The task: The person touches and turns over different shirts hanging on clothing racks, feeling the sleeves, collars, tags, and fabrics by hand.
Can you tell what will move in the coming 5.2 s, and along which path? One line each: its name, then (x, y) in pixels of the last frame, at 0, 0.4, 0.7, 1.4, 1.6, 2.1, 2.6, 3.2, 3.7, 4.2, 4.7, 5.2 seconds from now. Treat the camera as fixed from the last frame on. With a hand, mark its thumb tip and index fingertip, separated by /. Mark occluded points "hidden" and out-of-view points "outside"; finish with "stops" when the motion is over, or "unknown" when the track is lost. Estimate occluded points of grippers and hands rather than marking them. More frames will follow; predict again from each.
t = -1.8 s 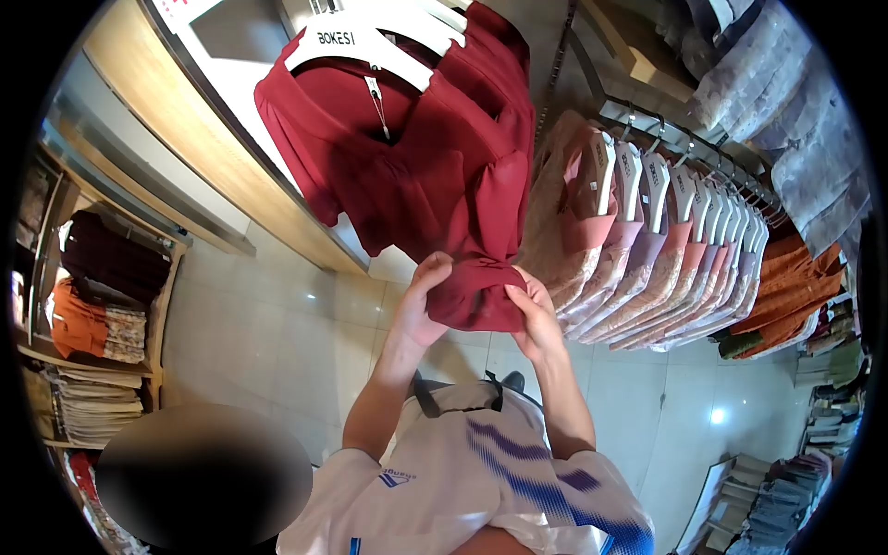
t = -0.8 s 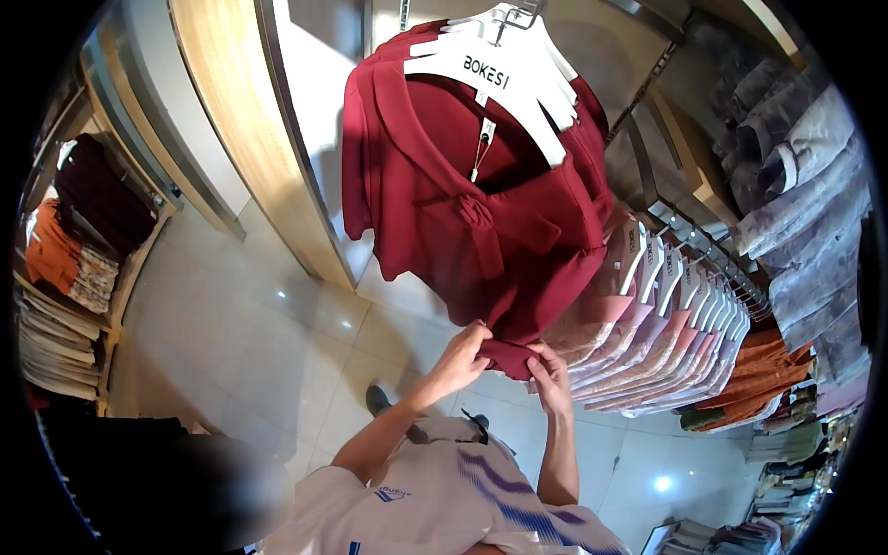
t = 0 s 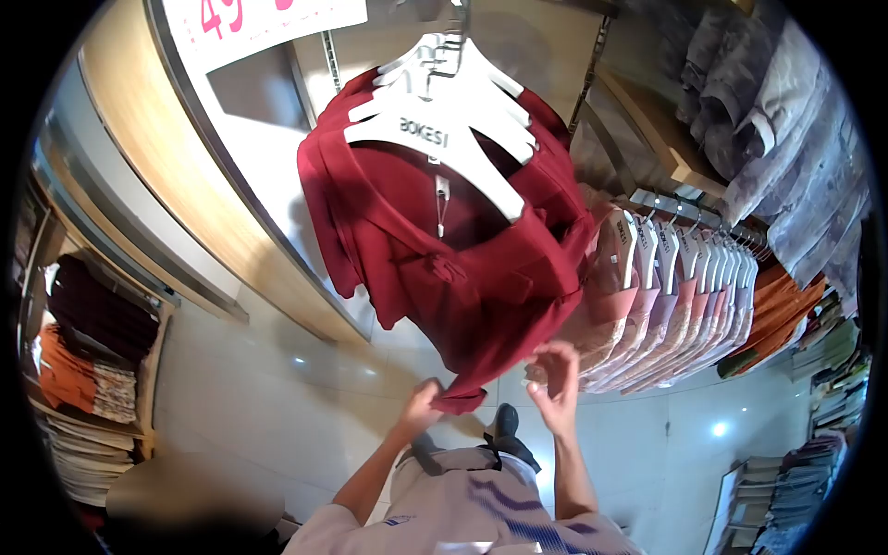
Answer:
burgundy blouse with rose bow on white hanger: (444, 266) (421, 270) (433, 268) (456, 253) (454, 254) (451, 257) (454, 257) (453, 260) (454, 258) (454, 259) (448, 263) (406, 264)
left hand: (451, 403)/(440, 395) (430, 415)/(424, 405) (455, 420)/(448, 400) (468, 392)/(459, 386) (473, 397)/(464, 391) (431, 383)/(433, 365) (443, 400)/(433, 385) (443, 408)/(435, 394) (449, 405)/(439, 393) (429, 392)/(415, 382) (447, 428)/(445, 407) (421, 419)/(418, 414)
right hand: (522, 382)/(538, 351) (496, 373)/(503, 327) (517, 355)/(518, 314) (486, 401)/(492, 380) (484, 399)/(484, 383) (466, 440)/(470, 426) (494, 399)/(497, 382) (496, 403)/(495, 377) (488, 402)/(481, 386) (476, 410)/(463, 395) (468, 416)/(465, 389) (494, 231)/(528, 200)

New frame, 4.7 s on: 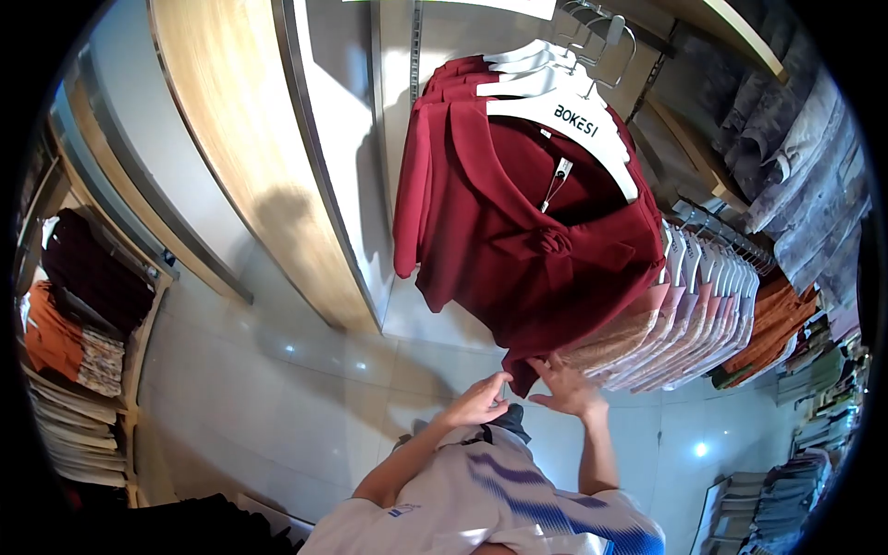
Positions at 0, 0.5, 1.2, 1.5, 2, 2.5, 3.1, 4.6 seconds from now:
burgundy blouse with rose bow on white hanger: (531, 243) (522, 231) (538, 301) (582, 355) (618, 407) (608, 412) (518, 427) (425, 370)
left hand: (511, 403)/(510, 382) (484, 395)/(479, 391) (559, 333)/(547, 305) (585, 382)/(589, 367) (605, 425)/(607, 401) (572, 419)/(571, 399) (516, 443)/(490, 421) (312, 401)/(275, 359)
right hand: (539, 387)/(538, 361) (612, 210)/(634, 191) (638, 304)/(644, 279) (661, 333)/(656, 314) (677, 378)/(669, 357) (672, 409)/(666, 394) (523, 482)/(536, 458) (524, 367)/(519, 361)

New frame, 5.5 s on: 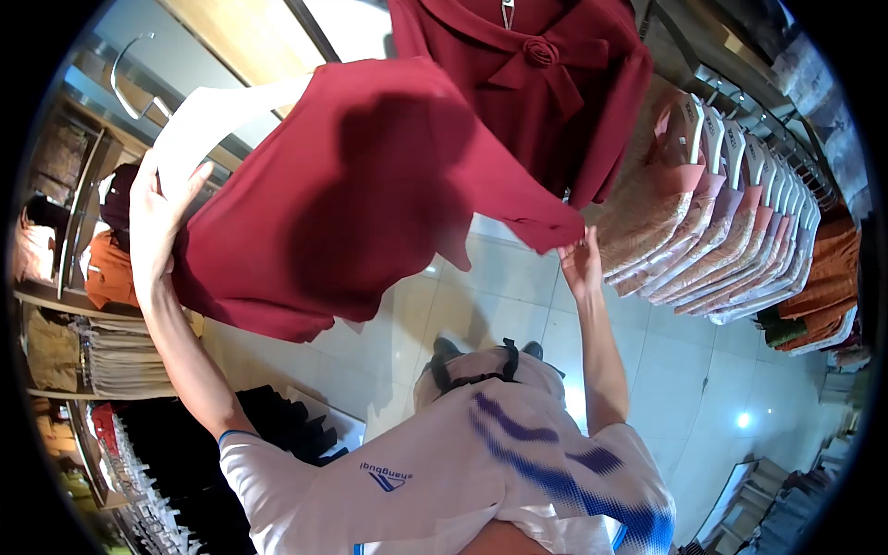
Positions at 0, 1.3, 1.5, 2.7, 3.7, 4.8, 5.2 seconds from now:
burgundy blouse with rose bow on white hanger: (354, 201) (373, 190) (370, 188) (431, 175) (424, 190) (343, 238) (391, 232)
left hand: (204, 166)/(189, 142) (199, 141)/(182, 123) (201, 136)/(184, 120) (254, 156)/(236, 101) (279, 177)/(266, 138) (262, 221)/(248, 215) (328, 174)/(265, 158)
right hand: (596, 227)/(579, 219) (555, 248)/(547, 246) (556, 251)/(550, 247) (458, 276)/(447, 271) (499, 274)/(490, 278) (478, 302)/(471, 288) (533, 305)/(529, 300)

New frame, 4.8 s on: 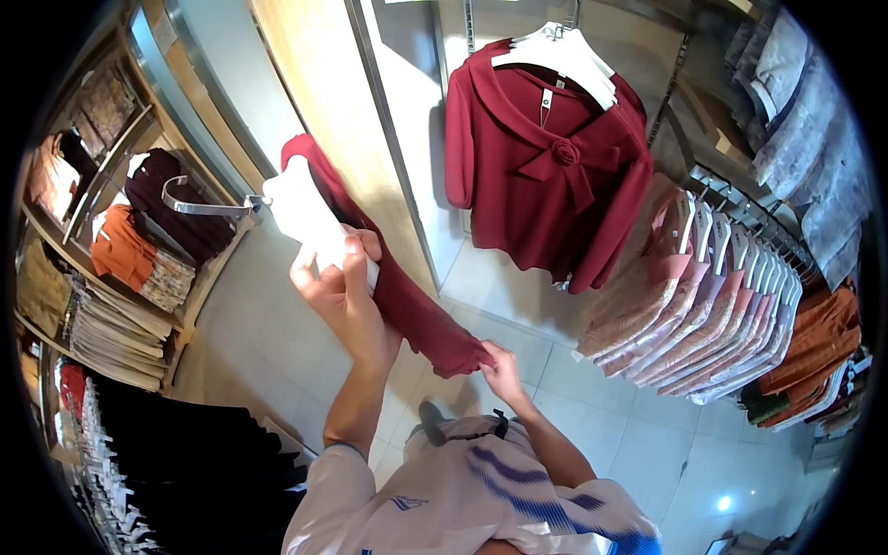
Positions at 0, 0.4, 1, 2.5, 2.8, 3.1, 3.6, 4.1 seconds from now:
burgundy blouse with rose bow on white hanger: (388, 277) (424, 283) (531, 208) (584, 180) (577, 189) (579, 194) (590, 213) (592, 216)
left hand: (359, 240)/(340, 233) (413, 221)/(365, 195) (622, 117)/(559, 71) (613, 111)/(582, 90) (605, 326)/(611, 295) (587, 361)/(597, 341) (607, 369)/(600, 367) (598, 334)/(601, 342)
right hand: (481, 359)/(477, 346) (528, 371)/(524, 366) (563, 368)/(558, 371) (589, 352)/(579, 360) (612, 345)/(600, 348) (611, 352)/(606, 337) (624, 353)/(613, 358) (619, 355)/(621, 355)

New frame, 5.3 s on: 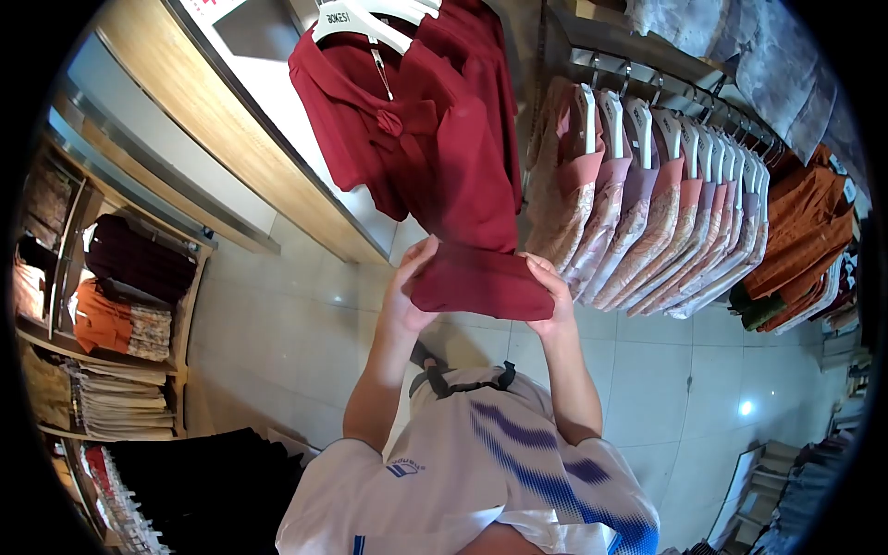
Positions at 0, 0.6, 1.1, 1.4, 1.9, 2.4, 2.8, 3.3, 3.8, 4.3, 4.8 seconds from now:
burgundy blouse with rose bow on white hanger: (405, 136) (403, 133) (405, 136) (405, 132) (411, 134) (415, 129) (438, 135) (387, 118) (359, 115) (344, 111) (332, 117)
left hand: (426, 234)/(437, 241) (456, 267)/(451, 243) (467, 285)/(462, 269) (479, 290)/(475, 279) (499, 315)/(488, 306) (407, 214)/(404, 215) (376, 134)/(372, 123) (378, 135)/(378, 134) (332, 141)/(339, 149) (315, 140)/(323, 105) (316, 104)/(319, 108)
right hand: (534, 261)/(514, 256) (527, 270)/(515, 245) (528, 274)/(525, 261) (529, 273)/(527, 263) (532, 271)/(520, 270) (535, 276)/(533, 266) (514, 273)/(508, 268) (446, 236)/(449, 230) (392, 146)/(394, 146) (388, 141)/(377, 170) (372, 158)/(369, 167)

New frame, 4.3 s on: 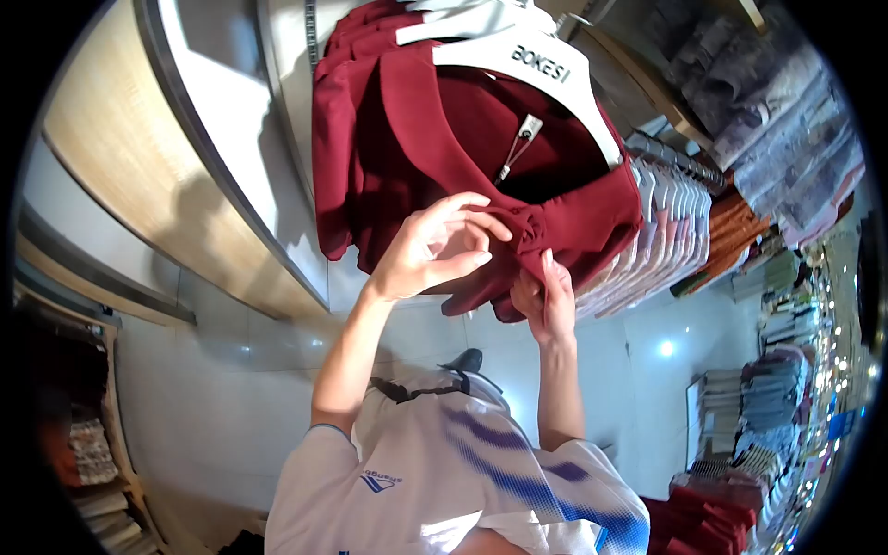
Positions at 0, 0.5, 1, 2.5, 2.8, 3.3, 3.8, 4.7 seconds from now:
burgundy blouse with rose bow on white hanger: (493, 201) (489, 213) (494, 221) (485, 213) (486, 211) (477, 204) (467, 196) (449, 210)
left hand: (485, 255)/(495, 198) (505, 203)/(492, 204) (501, 208)/(468, 226) (472, 277)/(467, 283) (493, 301)/(486, 300) (364, 208)/(321, 181) (345, 244)/(341, 238) (339, 333)/(338, 337)
right hand: (552, 251)/(537, 283) (557, 279)/(548, 287) (561, 278)/(540, 300) (512, 322)/(515, 302) (538, 244)/(536, 237) (556, 220)/(543, 227) (552, 225)/(543, 223) (370, 297)/(361, 287)

